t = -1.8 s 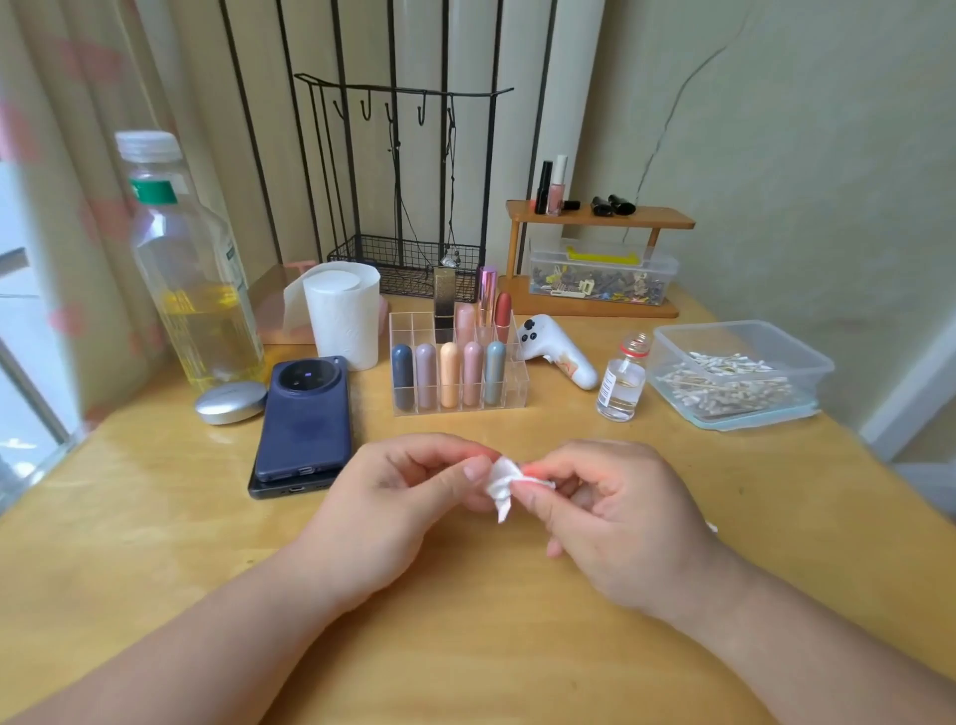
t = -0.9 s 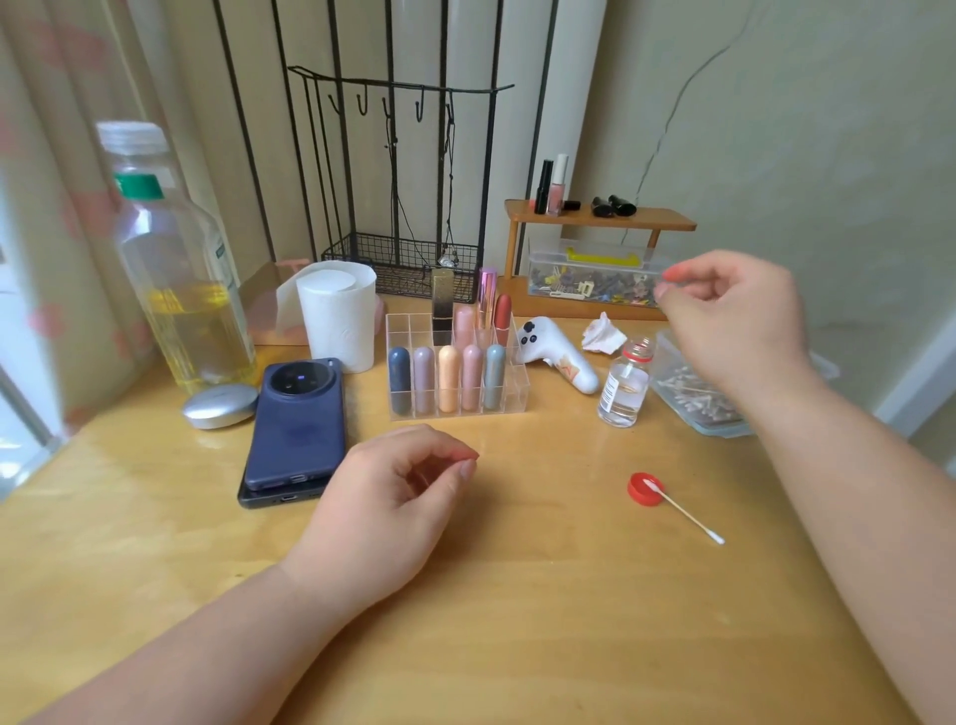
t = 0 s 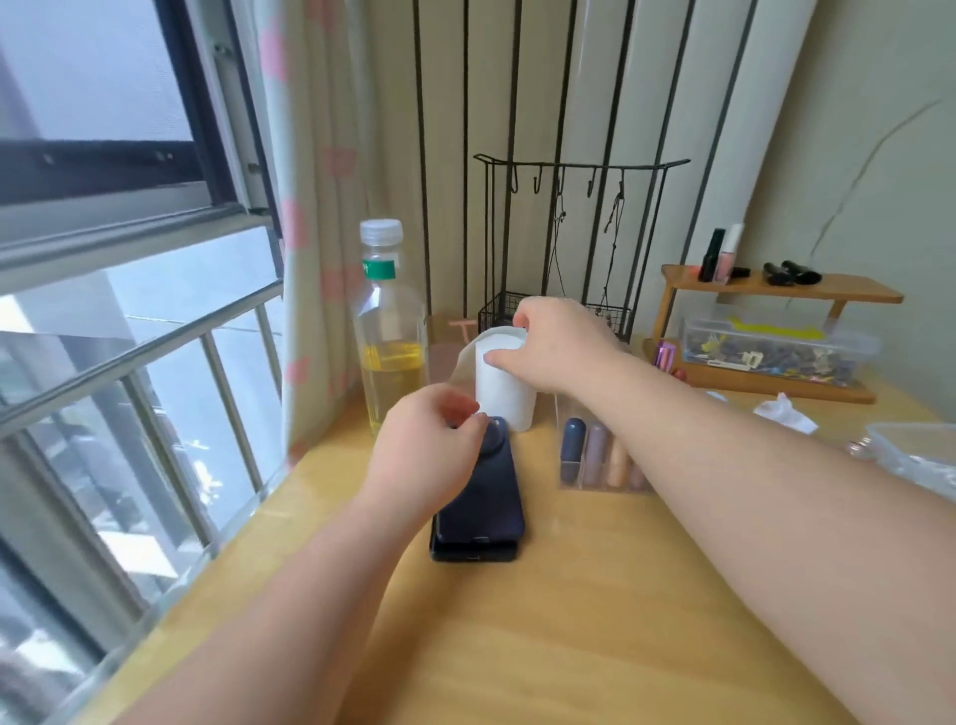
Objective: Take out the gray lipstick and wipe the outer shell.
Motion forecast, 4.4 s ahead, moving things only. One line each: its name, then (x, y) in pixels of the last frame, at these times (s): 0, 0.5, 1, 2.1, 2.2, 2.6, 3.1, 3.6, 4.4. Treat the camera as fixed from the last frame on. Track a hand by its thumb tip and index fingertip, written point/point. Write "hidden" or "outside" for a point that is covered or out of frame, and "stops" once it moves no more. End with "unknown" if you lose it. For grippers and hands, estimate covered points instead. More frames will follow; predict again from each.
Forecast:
white toilet paper roll: (505, 383) (517, 367) (560, 507) (534, 482) (536, 430) (518, 371) (533, 390) (541, 397) (541, 397)
white toilet paper sheet: hidden hidden (792, 700) outside (748, 723) (717, 665) (705, 646) (752, 710) outside
left hand: (476, 407)/(480, 403) (567, 413)/(504, 346) (594, 498)/(627, 477) (571, 444)/(545, 417) (572, 392)/(533, 367) (533, 347)/(500, 323) (551, 376)/(521, 345) (685, 595)/(672, 511) (661, 545)/(645, 542)
right hand: (489, 350)/(518, 332) (471, 332)/(544, 275) (764, 646)/(749, 631) (720, 637)/(760, 666) (713, 618)/(742, 645) (695, 598)/(715, 619) (695, 575)/(709, 599) (725, 612)/(709, 612) (753, 538)/(749, 523)

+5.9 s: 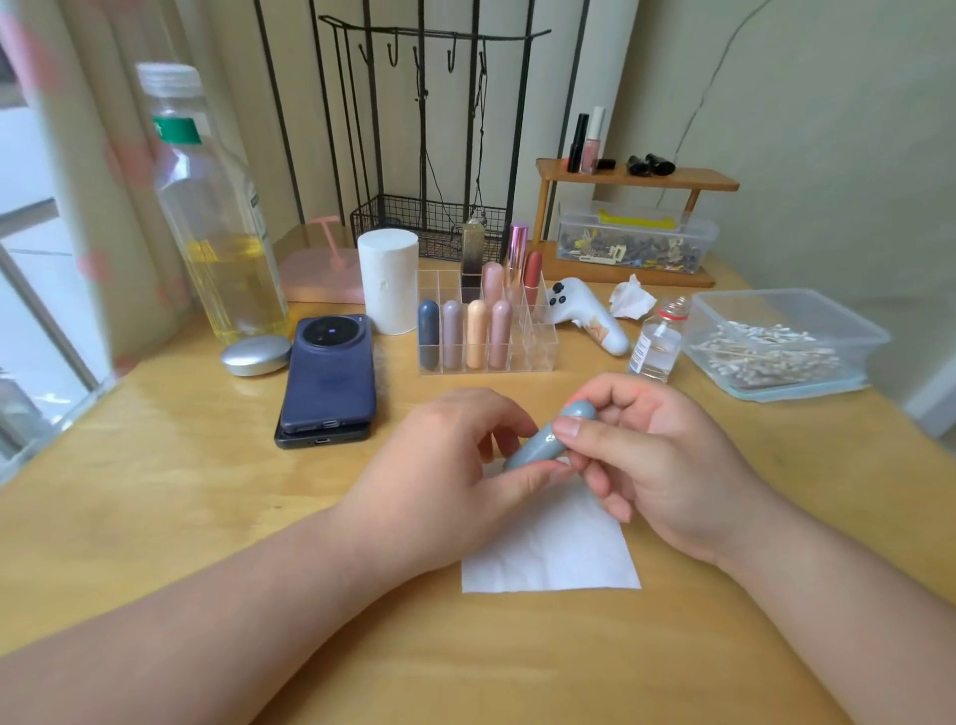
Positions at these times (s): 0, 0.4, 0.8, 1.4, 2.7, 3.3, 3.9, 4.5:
white toilet paper sheet: (548, 531) (548, 531) (548, 531) (548, 531) (556, 536) (616, 527) (588, 482) (609, 537)
gray lipstick cap: (569, 423) (638, 363) (571, 407) (559, 429) (525, 485) (524, 463) (523, 459) (530, 482)
gray lipstick tube body: (529, 454) (506, 406) (495, 403) (493, 407) stops
left hand: (564, 466)/(530, 445) (523, 430)/(511, 419) (511, 423)/(493, 420) (508, 429)/(489, 418) (559, 520)/(552, 487) (557, 517)/(548, 484) (559, 490)/(548, 478) (562, 504)/(573, 490)
right hand: (557, 428)/(564, 431) (623, 364)/(634, 368) (577, 433)/(593, 401) (552, 463)/(592, 443) (555, 475)/(571, 450) (593, 464)/(550, 456) (561, 437)/(539, 434) (580, 497)/(538, 458)

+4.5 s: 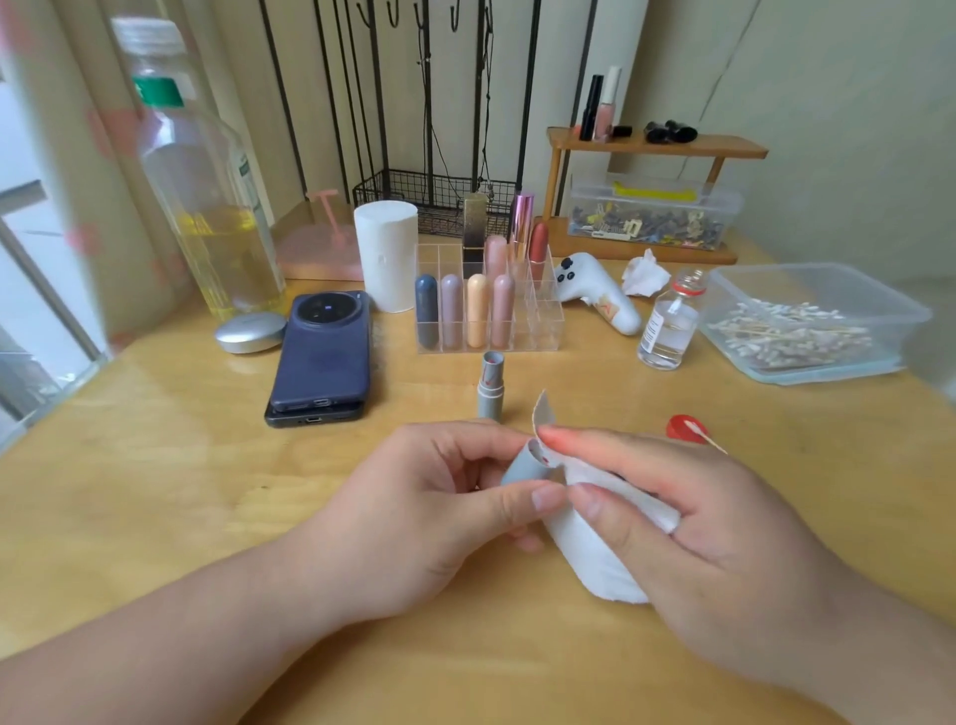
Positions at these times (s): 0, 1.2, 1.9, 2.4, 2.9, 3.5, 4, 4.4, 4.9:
white toilet paper sheet: (603, 526) (630, 512) (636, 536) (620, 547) (622, 550) (647, 548) (641, 540) stops
gray lipstick cap: (526, 465) (537, 458) (541, 491) (532, 533) (539, 527) (542, 507) (532, 508) (552, 490) (532, 491)
left hand: (556, 489)/(570, 474) (559, 487)/(559, 464) (555, 513)/(561, 521) (534, 554)/(538, 567) (555, 558)/(561, 549) (552, 513)/(559, 519) (544, 551)/(552, 541) (548, 458)/(526, 537) (534, 429)/(512, 557)
right hand: (575, 482)/(528, 439) (588, 498)/(534, 453) (595, 492)/(553, 497) (562, 559)/(530, 571) (565, 543)/(647, 577) (574, 548)/(655, 583) (565, 525)/(584, 586) (564, 500)/(560, 544) (561, 503)/(603, 567)

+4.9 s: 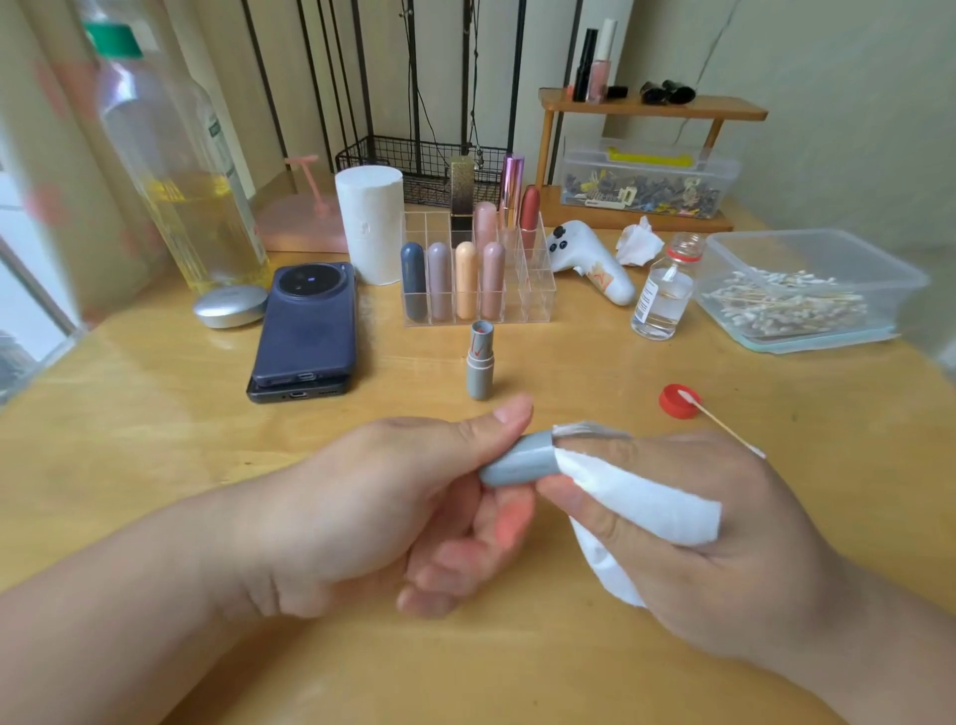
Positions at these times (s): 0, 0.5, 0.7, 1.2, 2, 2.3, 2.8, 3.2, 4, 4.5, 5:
white toilet paper sheet: (635, 505) (638, 512) (635, 485) (628, 499) (639, 484) (644, 478) (636, 470) (642, 462) (648, 459) (659, 472) (568, 501)
gray lipstick cap: (520, 460) (524, 433) (530, 447) (542, 463) (523, 461) (524, 461) (523, 446) (529, 437) (545, 442) (522, 385) (525, 412)
left hand: (523, 398)/(500, 528) (536, 436)/(506, 428) (550, 468)/(524, 442) (548, 418)/(514, 503) (557, 468)/(520, 521) (555, 466)/(526, 525) (547, 445)/(548, 499) (541, 444)/(549, 417) (557, 454)/(552, 444) (523, 415)/(532, 348) (534, 436)/(525, 331)
right hand: (550, 473)/(593, 536) (586, 494)/(560, 529) (514, 477)/(604, 580) (561, 488)/(556, 562) (546, 472)/(563, 531) (554, 491)/(588, 536) (550, 482)/(552, 474) (569, 490)/(517, 442) (556, 476)/(600, 492) (665, 468)/(564, 405) (560, 489)/(549, 495)

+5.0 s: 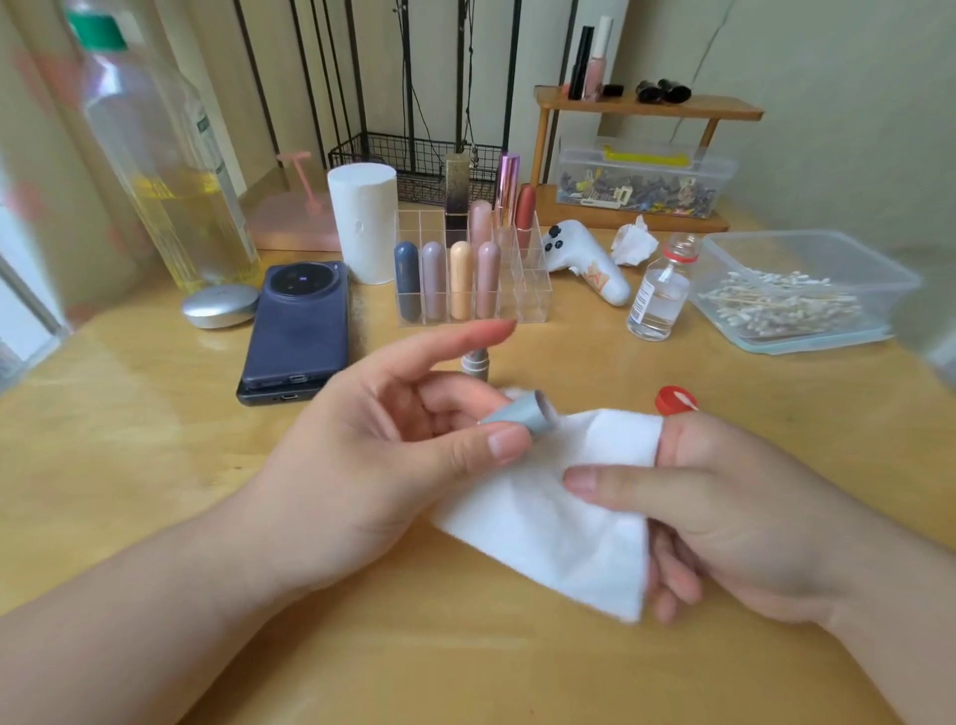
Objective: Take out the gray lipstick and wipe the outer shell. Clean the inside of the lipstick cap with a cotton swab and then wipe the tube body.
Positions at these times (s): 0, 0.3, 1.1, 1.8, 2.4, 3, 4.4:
white toilet paper sheet: (565, 508) (604, 526) (573, 559) stops
gray lipstick cap: (521, 417) (540, 472) (534, 438) (543, 456) (540, 459) (536, 460) (532, 458)
cotton swab: (689, 405) (689, 405) (756, 381) (728, 401) (736, 390) (745, 380) (623, 475)
left hand: (530, 442)/(521, 334) (543, 498)/(543, 446) (530, 454)/(543, 438) (533, 491)/(540, 462) (534, 496)/(541, 465) (531, 500)/(547, 467) (531, 477)/(544, 445)
right hand: (557, 494)/(545, 500) (597, 502)/(665, 537) (758, 383)/(767, 398) (717, 388)/(733, 407) (723, 380)/(745, 392) (743, 376)/(755, 379) (647, 479)/(633, 483)

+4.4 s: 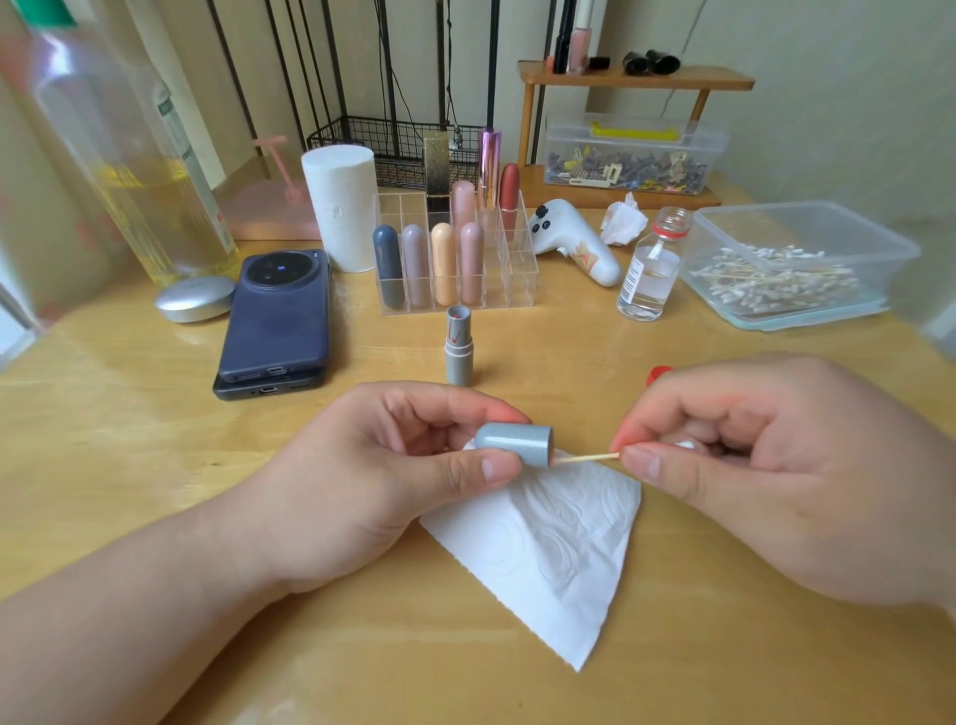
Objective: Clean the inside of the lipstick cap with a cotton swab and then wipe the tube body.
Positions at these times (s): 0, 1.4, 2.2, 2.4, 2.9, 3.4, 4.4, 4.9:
white toilet paper sheet: (541, 541) (541, 541) (541, 541) (541, 541) (541, 541) (541, 541) (541, 541) (578, 503)
gray lipstick cap: (515, 444) (512, 442) (516, 456) (516, 456) (519, 465) (504, 434) (503, 454) (495, 424)
cotton swab: (600, 457) (588, 450) (580, 469) (583, 444) (585, 454) (641, 436) (702, 408) hidden
left hand: (514, 464)/(529, 430) (502, 460)/(523, 439) (515, 470)/(534, 446) (515, 469)/(534, 446) (513, 483)/(537, 457) (496, 457)/(518, 433) (507, 483)/(515, 444) (509, 485)/(497, 407)
right hand: (633, 462)/(619, 466) (611, 453)/(618, 474) (601, 463)/(599, 494) (596, 423)/(611, 474) (599, 424)/(601, 478) (636, 452)/(648, 464) (688, 418)/(733, 432) unknown

